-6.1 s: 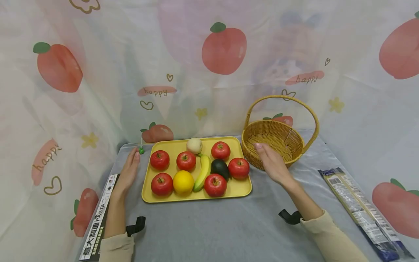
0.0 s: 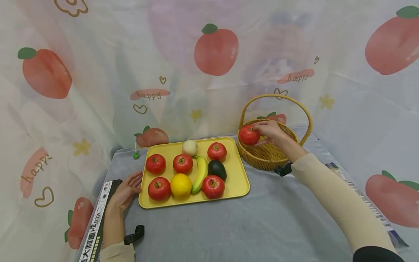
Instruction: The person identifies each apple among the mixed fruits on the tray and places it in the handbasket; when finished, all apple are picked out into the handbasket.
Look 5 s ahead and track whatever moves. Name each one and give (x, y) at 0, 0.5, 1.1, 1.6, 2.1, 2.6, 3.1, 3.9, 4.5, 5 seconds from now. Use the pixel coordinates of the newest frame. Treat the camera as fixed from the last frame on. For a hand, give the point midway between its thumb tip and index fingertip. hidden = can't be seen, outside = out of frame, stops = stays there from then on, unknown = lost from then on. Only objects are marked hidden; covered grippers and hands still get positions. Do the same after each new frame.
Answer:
right hand: (260, 127) (260, 124) (261, 125) (265, 127) (266, 127) (269, 123) (265, 123) (247, 131) (232, 139) (229, 142)

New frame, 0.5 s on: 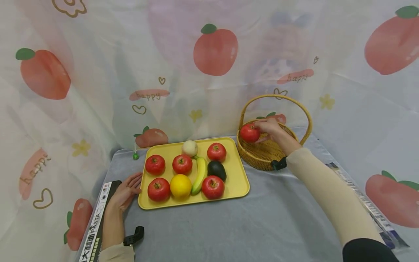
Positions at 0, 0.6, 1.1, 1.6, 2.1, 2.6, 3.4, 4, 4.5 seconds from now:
right hand: (260, 124) (261, 125) (264, 127) (266, 127) (268, 123) (264, 124) (247, 132) (231, 139) (229, 143)

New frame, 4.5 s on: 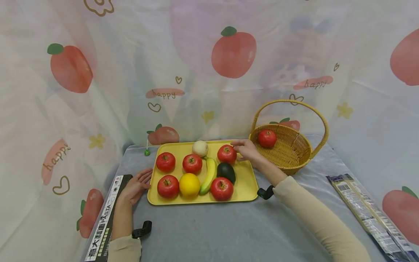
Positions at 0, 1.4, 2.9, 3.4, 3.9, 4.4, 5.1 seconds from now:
red apple: (227, 154) (226, 151) (244, 139) (254, 137) (261, 140) (261, 144) (261, 145)
right hand: (240, 146) (236, 143) (255, 131) (266, 129) (272, 134) (275, 137) (275, 139)

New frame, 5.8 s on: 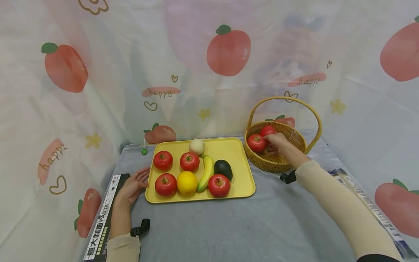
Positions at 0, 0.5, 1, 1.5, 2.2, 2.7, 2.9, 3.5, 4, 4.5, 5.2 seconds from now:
red apple: (219, 186) (219, 186) (219, 186) (219, 186) (219, 186) (219, 186) (219, 186) (219, 186) (221, 183) (228, 173) (244, 157)
right hand: (273, 138) (278, 138) (275, 137) (257, 141) (234, 166) (229, 172) (227, 175) (226, 177) (229, 174) (237, 164) (253, 149)

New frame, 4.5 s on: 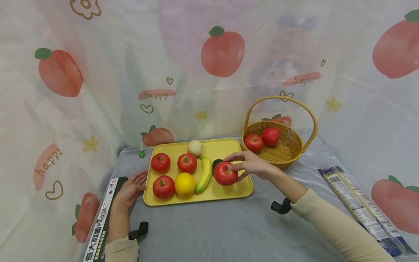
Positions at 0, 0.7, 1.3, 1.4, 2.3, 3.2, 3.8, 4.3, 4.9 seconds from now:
red apple: (226, 173) (242, 157) (255, 147) (257, 146) (262, 149) (255, 146) stops
right hand: (234, 165) (249, 149) (263, 140) (265, 139) (270, 141) (265, 141) (266, 141) (262, 134) (243, 136)

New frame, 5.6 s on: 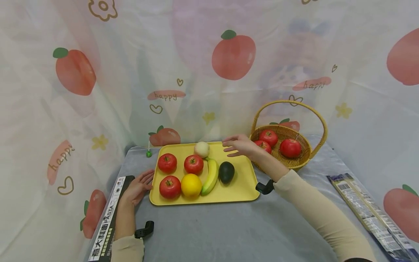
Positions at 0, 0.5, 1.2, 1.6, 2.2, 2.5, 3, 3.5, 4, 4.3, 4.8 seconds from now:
red apple: (194, 164) (194, 164) (194, 164) (194, 164) (191, 165) (192, 165) (195, 165) (195, 163) (197, 161) (198, 161) (202, 157)
right hand: (230, 143) (217, 148) (209, 153) (204, 154) (200, 158) (200, 158) (203, 157) (204, 156) (205, 154) (206, 153) (211, 150)

